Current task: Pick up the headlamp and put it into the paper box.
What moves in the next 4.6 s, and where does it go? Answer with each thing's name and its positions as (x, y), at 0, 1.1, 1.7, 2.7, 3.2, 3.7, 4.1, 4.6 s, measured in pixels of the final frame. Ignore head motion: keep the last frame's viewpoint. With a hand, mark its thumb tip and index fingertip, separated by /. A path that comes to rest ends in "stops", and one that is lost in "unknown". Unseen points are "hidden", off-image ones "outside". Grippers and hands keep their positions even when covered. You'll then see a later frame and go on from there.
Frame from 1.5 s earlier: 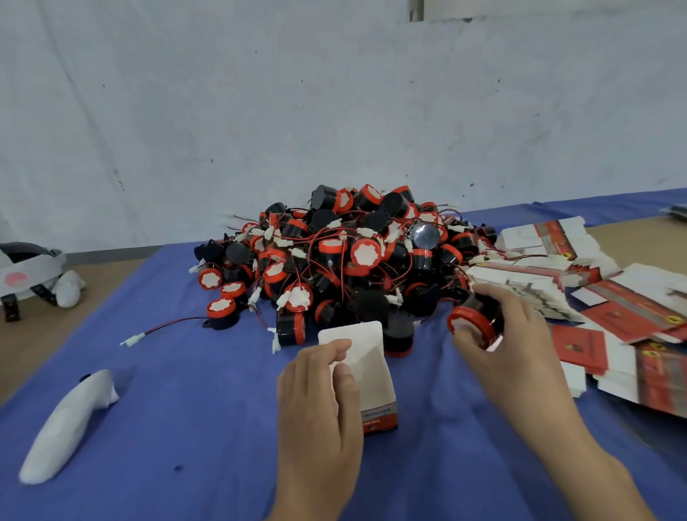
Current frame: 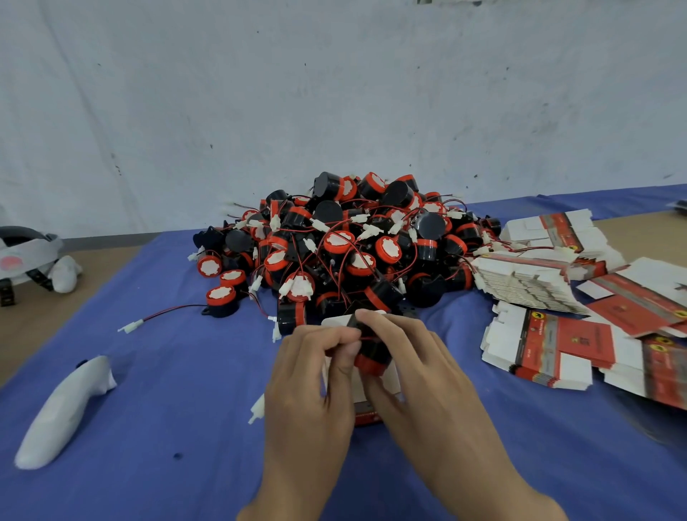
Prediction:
round red and black headlamp: (370, 346) (366, 339) (379, 318) (368, 325) (264, 313) (343, 333) (353, 349) (341, 368)
red and white paper box: (365, 400) (365, 400) (365, 400) (365, 400) (365, 400) (366, 380) (354, 358) (346, 373)
left hand: (354, 340)/(363, 329) (335, 335)/(346, 324) (354, 344)/(368, 317) (348, 342)/(349, 312) (242, 317)/(239, 312) (321, 338)/(316, 329) (336, 344)/(337, 339) (328, 364)/(336, 350)
right hand: (361, 379)/(354, 313) (363, 351)/(368, 300) (381, 334)/(403, 296) (368, 344)/(390, 317) (415, 359)/(428, 284) (367, 397)/(382, 327) (350, 386)/(372, 329) (345, 403)/(358, 343)

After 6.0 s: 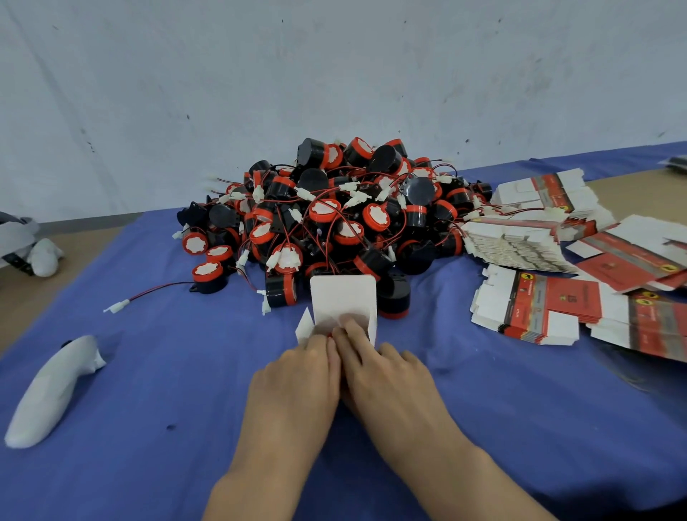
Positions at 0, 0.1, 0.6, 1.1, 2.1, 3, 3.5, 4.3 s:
red and white paper box: (341, 328) (341, 328) (341, 354) (341, 357) (342, 358) (341, 360) (347, 361) (347, 360)
left hand: (326, 340)/(331, 345) (332, 341)/(337, 338) (320, 346)/(325, 311) (320, 340)/(318, 335) (327, 360)/(306, 378) (295, 332)/(302, 311) (296, 329)/(306, 327) (325, 328)/(309, 312)
right hand: (358, 398)/(344, 354) (361, 400)/(345, 356) (338, 367)/(332, 321) (339, 376)/(332, 328) (339, 377)/(331, 329) (342, 377)/(330, 329) (386, 316)/(379, 316) (369, 327)/(369, 331)

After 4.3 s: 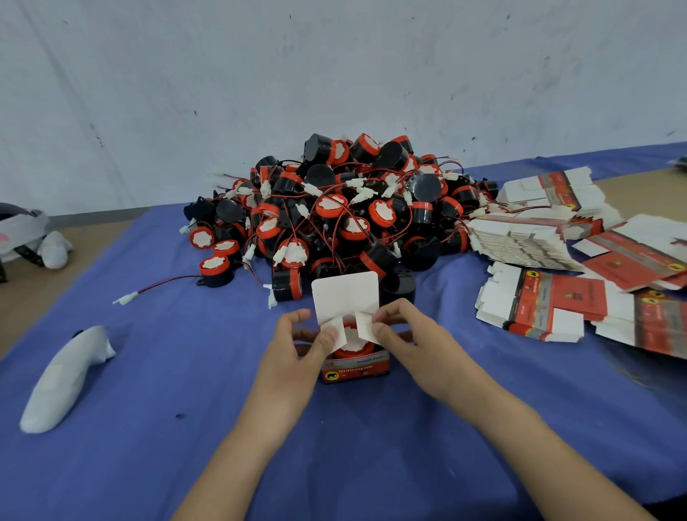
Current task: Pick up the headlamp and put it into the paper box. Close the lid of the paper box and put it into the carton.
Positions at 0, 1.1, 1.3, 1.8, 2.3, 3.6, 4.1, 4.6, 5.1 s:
left hand: (331, 322)/(315, 306) (321, 334)/(333, 328) (321, 334)/(334, 331) (315, 335)/(329, 330) (301, 335)/(333, 335) (350, 355)/(355, 327) (345, 347)/(348, 330) (342, 349)/(347, 343) (344, 356)/(349, 344)
right hand: (375, 321)/(375, 325) (376, 324)/(369, 311) (378, 325)/(370, 312) (374, 324)/(366, 324) (390, 328)/(361, 330) (364, 351)/(351, 327) (365, 345)/(350, 327) (376, 345)/(346, 330) (374, 352)/(347, 329)

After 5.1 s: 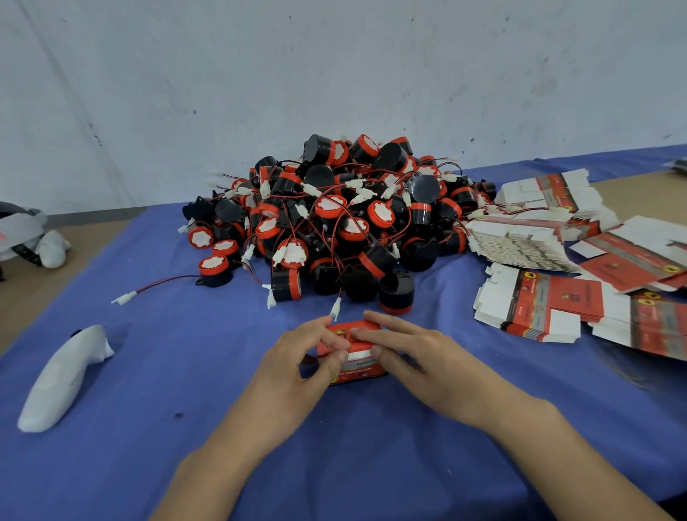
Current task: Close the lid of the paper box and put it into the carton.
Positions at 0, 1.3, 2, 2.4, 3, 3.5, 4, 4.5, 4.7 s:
red and white paper box: (351, 352) (350, 353) (350, 353) (353, 350) (353, 318) (353, 324) (353, 321) (369, 320) (365, 322)
left hand: (343, 356)/(348, 344) (339, 368)/(349, 347) (346, 371)/(350, 355) (336, 334)/(344, 324) (340, 292)/(348, 306) (324, 291)/(346, 308) (310, 289)/(354, 295) (332, 291)/(355, 292) (321, 298)/(338, 283)
right hand: (373, 352)/(346, 329) (373, 364)/(345, 333) (370, 362)/(350, 353) (375, 326)/(358, 329) (356, 293)/(351, 303) (370, 286)/(353, 314) (387, 287)/(354, 304) (390, 280)/(374, 297) (384, 284)/(367, 301)

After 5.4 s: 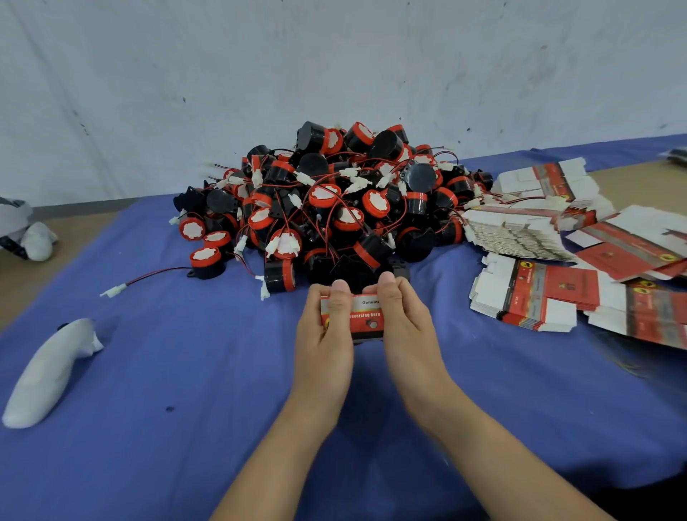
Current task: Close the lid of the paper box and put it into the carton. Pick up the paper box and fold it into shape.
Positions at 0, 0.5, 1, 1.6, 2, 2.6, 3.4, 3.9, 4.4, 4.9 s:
red and white paper box: (360, 316) (367, 327) (415, 363) outside hidden hidden hidden hidden hidden hidden
red and white paper box blank: (531, 293) (531, 293) (531, 293) (531, 293) (531, 293) (531, 293) (535, 289) (489, 251) (397, 308) (382, 290)
left hand: (340, 281)/(356, 302) (374, 301)/(369, 304) (413, 325)/(410, 339) outside unknown
right hand: (382, 278)/(359, 299) (381, 288)/(367, 314) (424, 318)/(413, 353) outside unknown

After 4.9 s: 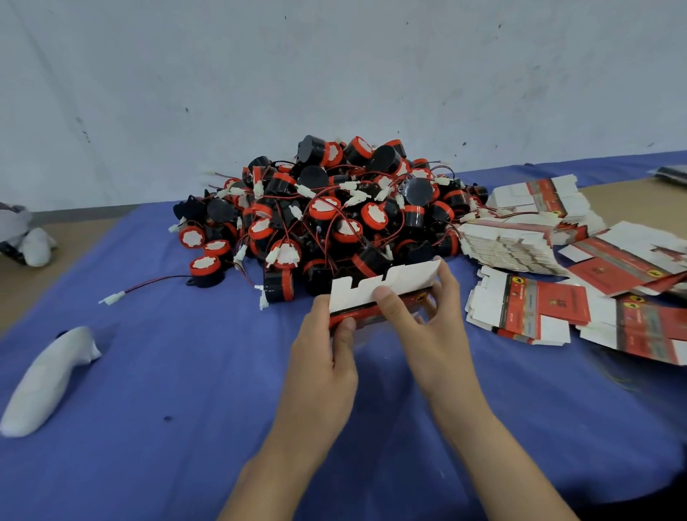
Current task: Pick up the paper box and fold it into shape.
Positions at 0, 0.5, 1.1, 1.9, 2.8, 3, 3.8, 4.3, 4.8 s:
red and white paper box blank: (381, 304) (379, 306) (375, 308) (340, 306) (380, 314) (344, 324) (355, 333) (358, 349) (357, 349)
left hand: (354, 314)/(367, 288) (371, 330)/(366, 283) (388, 333)/(351, 277) (373, 310)/(310, 249) (300, 281)/(341, 270) (306, 285)/(361, 276) (297, 280)/(355, 260) (343, 336)/(353, 314) (337, 338)/(353, 309)
right hand: (379, 292)/(412, 258) (383, 296)/(404, 273) (384, 307)/(394, 278) (359, 313)/(355, 263) (373, 292)/(385, 245) (340, 324)/(357, 255) (348, 333)/(353, 301) (347, 355)/(347, 287) (361, 340)/(347, 312)

